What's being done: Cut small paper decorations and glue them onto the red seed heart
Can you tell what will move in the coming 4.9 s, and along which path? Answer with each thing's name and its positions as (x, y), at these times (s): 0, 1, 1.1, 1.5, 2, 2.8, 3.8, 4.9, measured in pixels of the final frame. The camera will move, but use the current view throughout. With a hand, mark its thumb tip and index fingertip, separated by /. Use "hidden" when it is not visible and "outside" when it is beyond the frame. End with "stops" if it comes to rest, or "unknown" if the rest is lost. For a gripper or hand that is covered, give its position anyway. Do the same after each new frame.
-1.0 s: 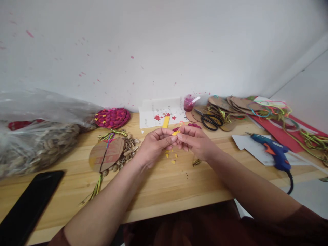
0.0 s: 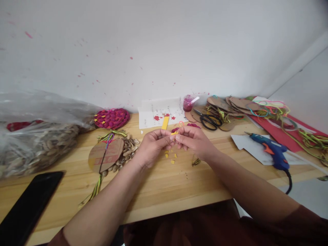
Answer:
small yellow paper cutout: (174, 134) (174, 133) (173, 135) (174, 135) (175, 135) (175, 135) (165, 128) (158, 122)
red seed heart: (192, 126) (192, 126) (192, 126) (192, 126) (192, 126) (192, 126) (186, 136) (184, 139)
bunch of yellow, green and white paper scraps: (171, 157) (171, 157) (171, 157) (171, 157) (171, 157) (171, 157) (171, 157) (155, 154)
left hand: (177, 137)/(173, 138) (175, 135)/(172, 136) (176, 135)/(172, 137) (175, 135)/(171, 137) (176, 136)/(173, 136) (177, 136)/(173, 137) (167, 129)/(162, 131) (159, 123)/(156, 126)
right hand: (174, 137)/(178, 139) (174, 135)/(176, 135) (175, 134)/(176, 134) (176, 133)/(179, 134) (177, 133)/(180, 134) (178, 134)/(180, 135) (188, 128)/(188, 127) (163, 181)/(163, 159)

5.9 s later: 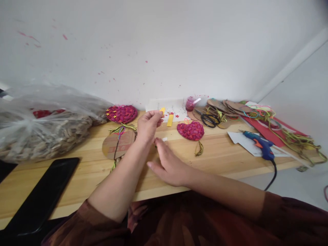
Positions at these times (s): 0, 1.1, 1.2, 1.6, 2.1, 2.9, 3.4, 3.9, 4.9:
small yellow paper cutout: (162, 111) (159, 108) (160, 107) (156, 107) (152, 104) (151, 103) (153, 105) (158, 107) (169, 121)
red seed heart: (191, 131) (191, 131) (191, 131) (191, 131) (191, 131) (191, 131) (191, 131) (191, 131) (187, 139)
bunch of yellow, green and white paper scraps: (164, 140) (151, 147) (151, 147) (151, 147) (151, 147) (151, 147) (158, 151) (165, 155) (166, 155)
left hand: (163, 111)/(159, 114) (161, 110)/(157, 112) (161, 109)/(157, 112) (157, 108)/(154, 110) (153, 106)/(150, 109) (152, 105)/(148, 108) (154, 106)/(150, 109) (159, 109)/(155, 112) (170, 121)/(166, 123)
right hand: (151, 163)/(154, 139) (160, 151)/(161, 133) (167, 146)/(170, 131) (154, 136)/(155, 126) (161, 130)/(156, 128) (156, 140)/(152, 133) (155, 160)/(149, 157) (164, 149)/(157, 145) (189, 131)/(187, 126)

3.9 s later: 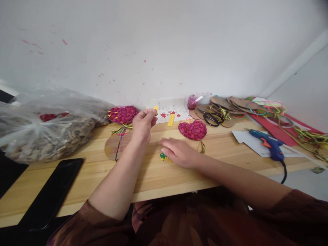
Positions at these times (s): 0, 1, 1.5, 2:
small yellow paper cutout: (156, 108) (169, 121) (186, 119) (183, 119)
red seed heart: (193, 130) (190, 137) (191, 145) (190, 145)
left hand: (157, 110)/(153, 112) (170, 121)/(165, 124) (185, 120)/(181, 122) (181, 119)/(178, 118)
right hand: (164, 150)/(157, 146) (189, 131)/(188, 126) (189, 132)/(188, 132) (191, 129)/(189, 131)

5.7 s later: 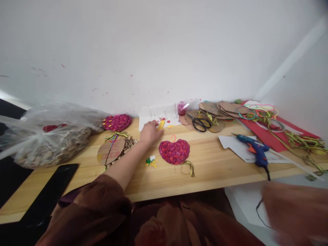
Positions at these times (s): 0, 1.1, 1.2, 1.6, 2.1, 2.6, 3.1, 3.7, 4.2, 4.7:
blue hot glue gun: (257, 147) (257, 147) (257, 147) (255, 146) (238, 142) (219, 137) (209, 140) (208, 142) stops
yellow paper strip: (161, 125) (156, 131) stops
left hand: (161, 130)/(158, 126) (154, 139)/(155, 138) (154, 141)/(155, 140) (151, 140)/(153, 139) (152, 138)/(154, 139) (148, 131)/(149, 129) (155, 121)/(157, 122) (163, 121)/(164, 121) (164, 121)/(165, 121) (167, 122)/(167, 121)

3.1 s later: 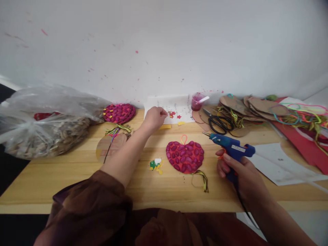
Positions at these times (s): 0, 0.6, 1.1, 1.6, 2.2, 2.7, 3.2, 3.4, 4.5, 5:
blue hot glue gun: (234, 148) (231, 150) (231, 151) (230, 152) (228, 151) (223, 149) (210, 142) (203, 145) (202, 149) (202, 149)
small red paper star: hidden hidden hidden (179, 116) (179, 125) (170, 142) (169, 148) (170, 151) hidden hidden
left hand: (163, 116)/(165, 116) (173, 116)/(174, 116) (174, 116)/(175, 116) (177, 117)/(177, 116) (178, 127)/(178, 125) (170, 144)/(169, 143) (167, 150)/(168, 150) (168, 151)/(169, 151) (174, 167)/(176, 174) (174, 166)/(176, 173)
right hand: (223, 153)/(218, 154) (218, 156)/(215, 157) (218, 156)/(214, 158) (218, 156)/(214, 159) (216, 157)/(213, 159) (212, 156)/(211, 159) (201, 150)/(201, 155) (197, 150)/(196, 155) (196, 156)/(198, 159) (196, 156)/(200, 161)

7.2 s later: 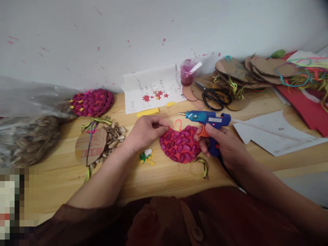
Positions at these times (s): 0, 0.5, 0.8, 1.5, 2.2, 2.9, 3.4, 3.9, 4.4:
left hand: (169, 130)/(168, 129) (169, 131)/(169, 130) (169, 131)/(170, 130) (169, 130)/(168, 129) (164, 141)/(170, 132) (166, 141)/(170, 133) (166, 141)/(170, 133) (158, 133)/(165, 124) (142, 117)/(141, 127)

